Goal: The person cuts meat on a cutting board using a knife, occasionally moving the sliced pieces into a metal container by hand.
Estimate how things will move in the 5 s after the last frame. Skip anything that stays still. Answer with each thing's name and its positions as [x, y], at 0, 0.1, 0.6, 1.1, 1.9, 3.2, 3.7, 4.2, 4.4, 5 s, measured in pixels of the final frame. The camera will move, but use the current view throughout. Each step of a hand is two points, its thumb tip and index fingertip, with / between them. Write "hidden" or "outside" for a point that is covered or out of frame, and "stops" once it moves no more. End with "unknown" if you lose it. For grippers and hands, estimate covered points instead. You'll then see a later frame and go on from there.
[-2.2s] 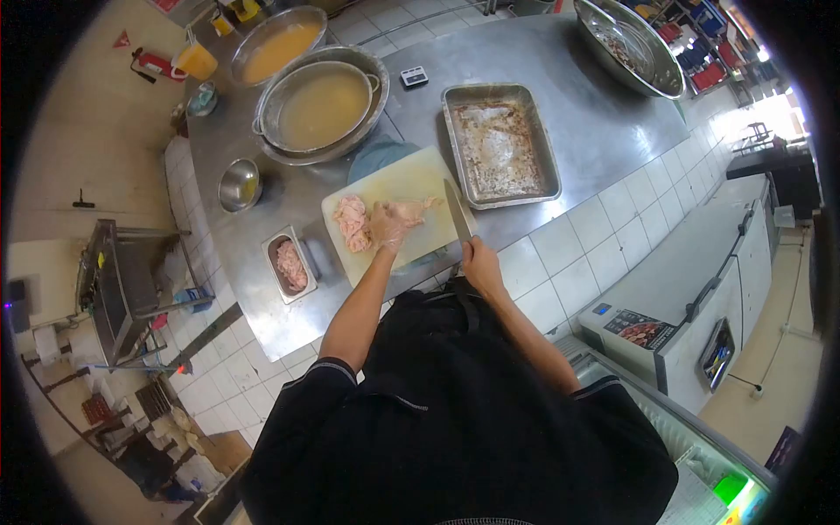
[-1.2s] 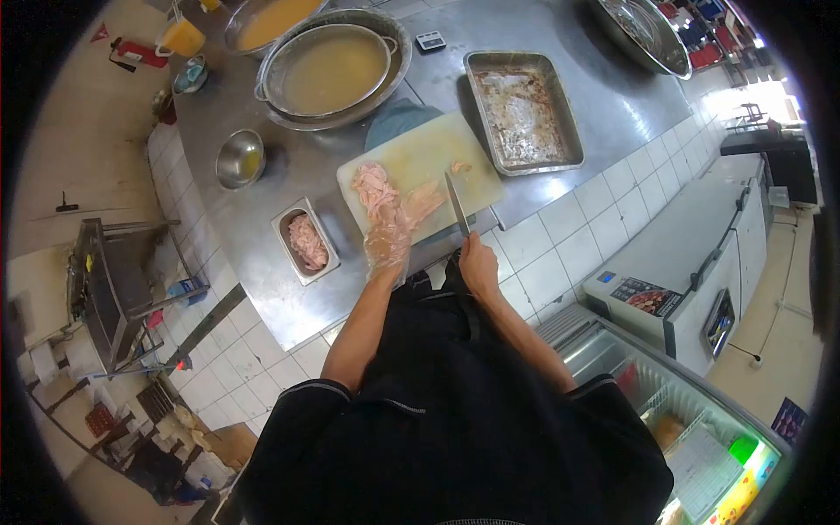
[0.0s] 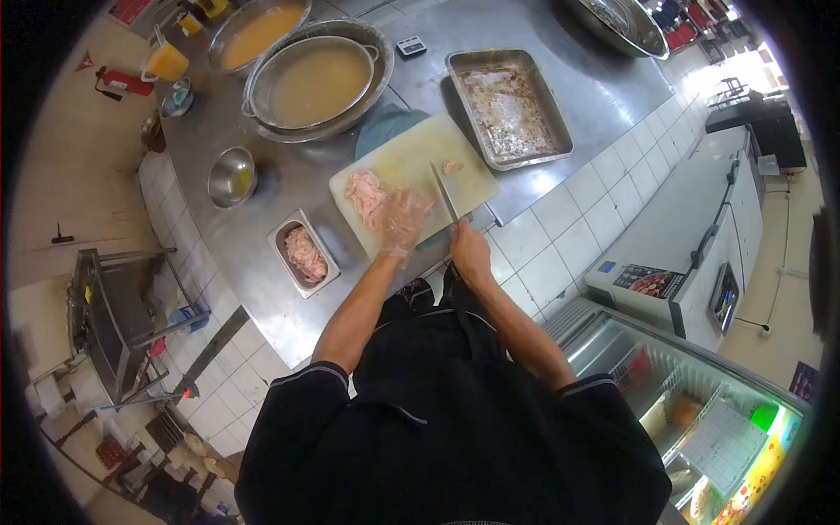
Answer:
kitchen knife: [446, 198] [436, 201] [413, 169] [432, 200] [442, 173] [483, 171] [489, 175] [469, 185] [444, 187] [459, 189]
large piece of raw chicken: [415, 206] [414, 211] [408, 209] [416, 204] [420, 198] [422, 197] [435, 183] [432, 196] stops
left hand: [425, 205]/[423, 191] [427, 214]/[424, 204] [417, 206]/[416, 199] [417, 206]/[416, 194] [415, 198]/[416, 189] [428, 196]/[416, 189] [440, 169]/[437, 171] [409, 187]/[393, 172] [437, 198]/[430, 187] [436, 201]/[425, 186]
right hand: [456, 228]/[460, 230] [453, 228]/[458, 230] [430, 203]/[436, 200] [448, 237]/[450, 233] [457, 199]/[462, 200] [494, 197]/[497, 199] [498, 198]/[500, 203] [482, 211]/[487, 214] [467, 213]/[471, 213] [470, 221]/[474, 220]

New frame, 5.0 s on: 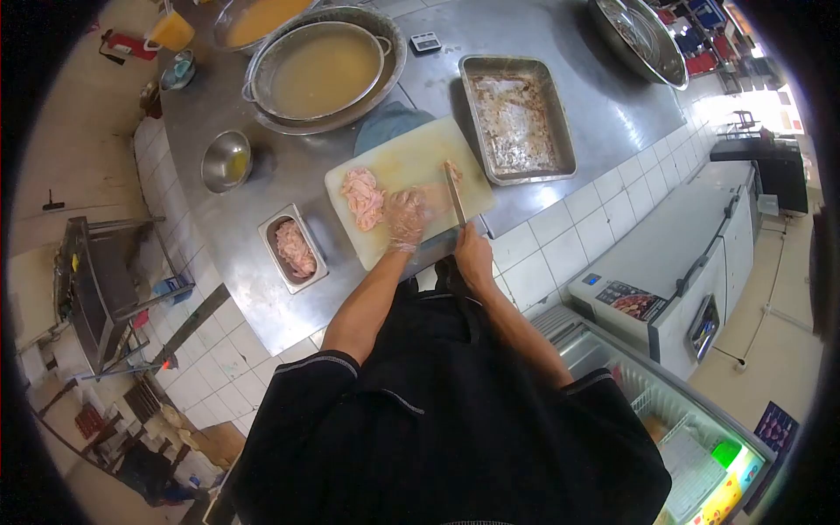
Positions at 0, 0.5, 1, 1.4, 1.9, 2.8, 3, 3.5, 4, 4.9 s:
kitchen knife: [455, 199] [428, 165] [452, 227] [468, 192] [457, 199] [473, 222] [473, 224] [472, 224] [403, 163] [448, 184]
large piece of raw chicken: [425, 201] [415, 199] [425, 201] [424, 198] [426, 199] [414, 175] [444, 174] [413, 198] [401, 204] [407, 201]
left hand: [432, 208]/[422, 193] [422, 201]/[428, 190] [423, 201]/[424, 191] [432, 204]/[429, 190] [441, 204]/[427, 192] [424, 165]/[417, 166] [442, 155]/[435, 158] [389, 204]/[379, 203] [406, 204]/[406, 194] [405, 199]/[404, 192]
right hand: [463, 233]/[467, 232] [440, 197]/[441, 194] [463, 268]/[466, 265] [478, 225]/[481, 225] [477, 232]/[478, 227] [491, 256]/[493, 250] [491, 255]/[493, 251] [488, 255]/[490, 254] [419, 188]/[422, 182] [459, 217]/[464, 216]

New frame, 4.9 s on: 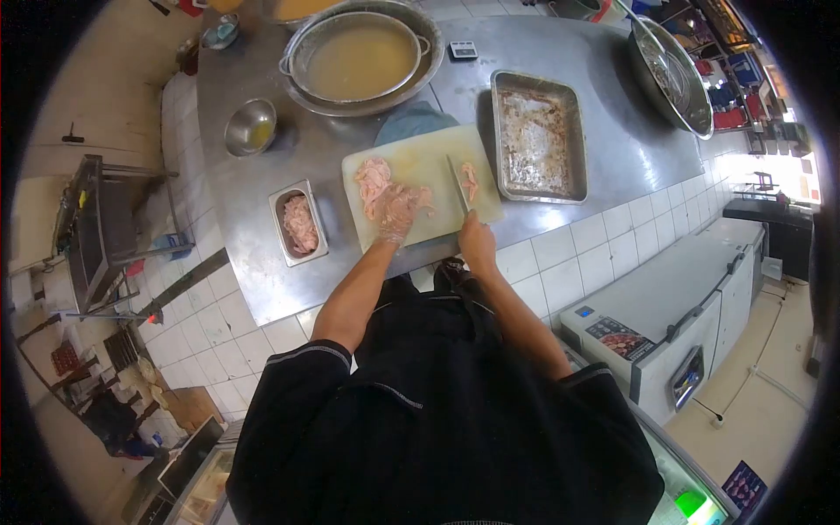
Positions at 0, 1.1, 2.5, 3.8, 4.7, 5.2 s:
kitchen knife: [459, 189] [486, 200] [447, 168] [526, 206] [489, 208] [460, 217]
large piece of raw chicken: [417, 198] [433, 194] [416, 202] [475, 181] [356, 222] hidden
bunch of cut chicken slices: [470, 181] [470, 181] [470, 181] [479, 179] [358, 223] hidden
left hand: [416, 196]/[416, 189] [415, 195]/[409, 191] [420, 207]/[428, 199] [483, 201]/[485, 193] [362, 220]/[363, 221] [359, 226]/[351, 212]
right hand: [465, 222]/[469, 222] [491, 228]/[494, 231] [458, 200]/[461, 199] [532, 236]/[536, 239] [494, 240]/[497, 243] [468, 247]/[474, 248]

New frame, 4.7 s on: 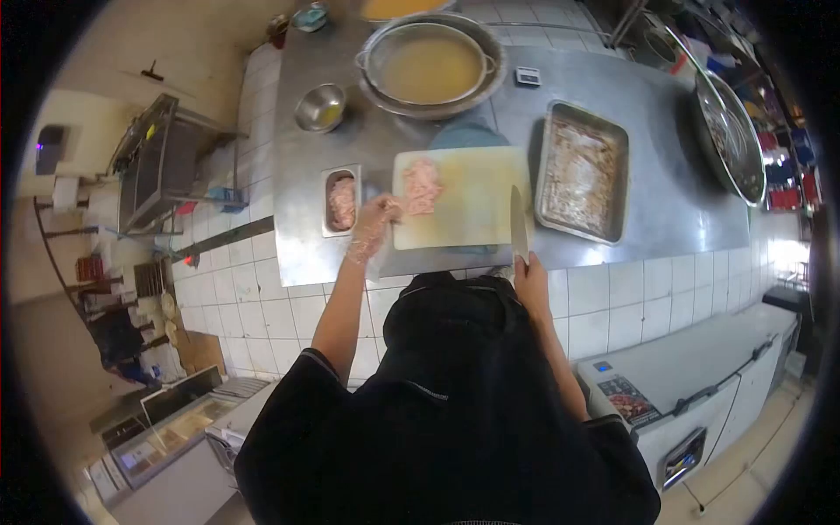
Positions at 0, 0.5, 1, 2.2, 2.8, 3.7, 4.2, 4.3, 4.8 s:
kitchen knife: [518, 227] [490, 229] [513, 236] [506, 218] [505, 210] [500, 186] [497, 205] [505, 220] [502, 195]
small piece of raw chicken: hidden hidden [413, 188] [489, 206] [487, 206] [492, 203] [494, 208] [496, 208] [486, 210]
left hand: [397, 208]/[398, 210] [393, 214]/[390, 200] [422, 195]/[414, 188] [503, 209]/[486, 210] [474, 206]/[479, 194] [486, 221]/[496, 204] stops
right hand: [516, 258]/[520, 263] [491, 260]/[497, 262] [510, 266]/[514, 269] [513, 244]/[517, 249] [508, 238]/[512, 242] [512, 219]/[515, 217] [515, 239]/[516, 228] [524, 255]/[524, 248] [517, 228]/[518, 225]

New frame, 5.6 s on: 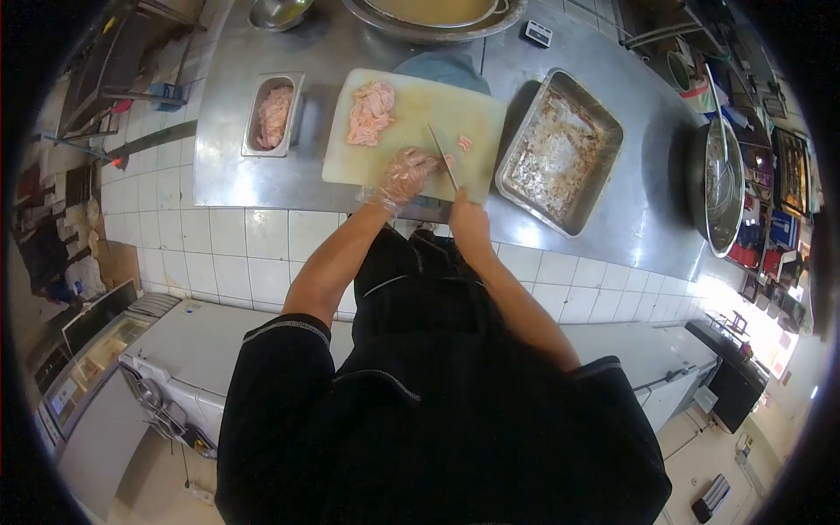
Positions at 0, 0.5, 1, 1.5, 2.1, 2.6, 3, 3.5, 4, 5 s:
kitchen knife: [445, 161] [435, 141] [487, 190] [510, 199] [512, 208] [444, 177] [407, 175] [434, 203] [482, 206] [504, 207]
small piece of raw chicken: [441, 163] [439, 161] [443, 164] [460, 146] [438, 142] [270, 96] hidden hidden hidden hidden
thin strip of raw chicken: hidden hidden hidden hidden hidden hidden hidden hidden [380, 122] [424, 144]
left hand: [428, 170]/[438, 164] [426, 169]/[444, 160] [440, 164]/[434, 159] [459, 158]/[455, 149] [453, 151]/[447, 153] [287, 101]/[284, 97] [317, 113]/[322, 103] [374, 111]/[378, 97] [380, 126]/[382, 120] [436, 155]/[418, 150]
right hand: [458, 206]/[460, 194] [455, 182]/[455, 175] [489, 229]/[493, 232] [503, 235]/[506, 239] [506, 243]/[508, 245] [443, 217]/[448, 219] [394, 210]/[399, 218] [413, 237]/[415, 240] [464, 239]/[464, 241] [485, 240]/[487, 239]

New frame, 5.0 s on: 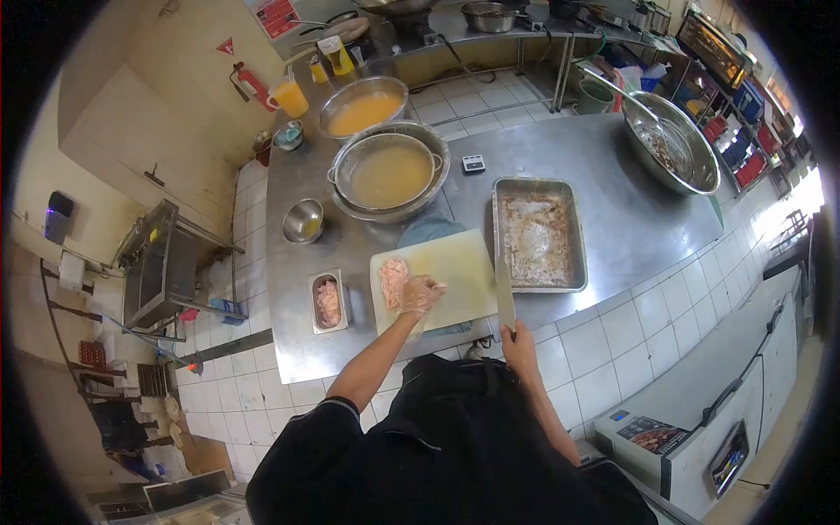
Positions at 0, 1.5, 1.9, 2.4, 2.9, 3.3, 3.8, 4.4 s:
kitchen knife: [505, 297] [497, 301] [500, 301] [498, 299] [499, 300] [484, 298] [478, 301] [463, 297]
thin strip of raw chicken: [436, 286] [448, 296] [446, 296] [445, 297] [459, 295] [461, 298] [449, 288] [450, 285]
left hand: [447, 289]/[434, 292] [454, 296]/[447, 291] [447, 292]/[441, 294] [449, 294]/[443, 301] [459, 277]/[463, 294] [469, 299]/[460, 298] [429, 286]/[419, 288] [444, 289]/[448, 282]
right hand: [504, 326]/[508, 327] [494, 327]/[500, 327] [497, 330]/[503, 330] [495, 327]/[502, 328] [495, 329]/[502, 329] [491, 323]/[496, 326] [489, 324]/[493, 325] [473, 322]/[478, 325]

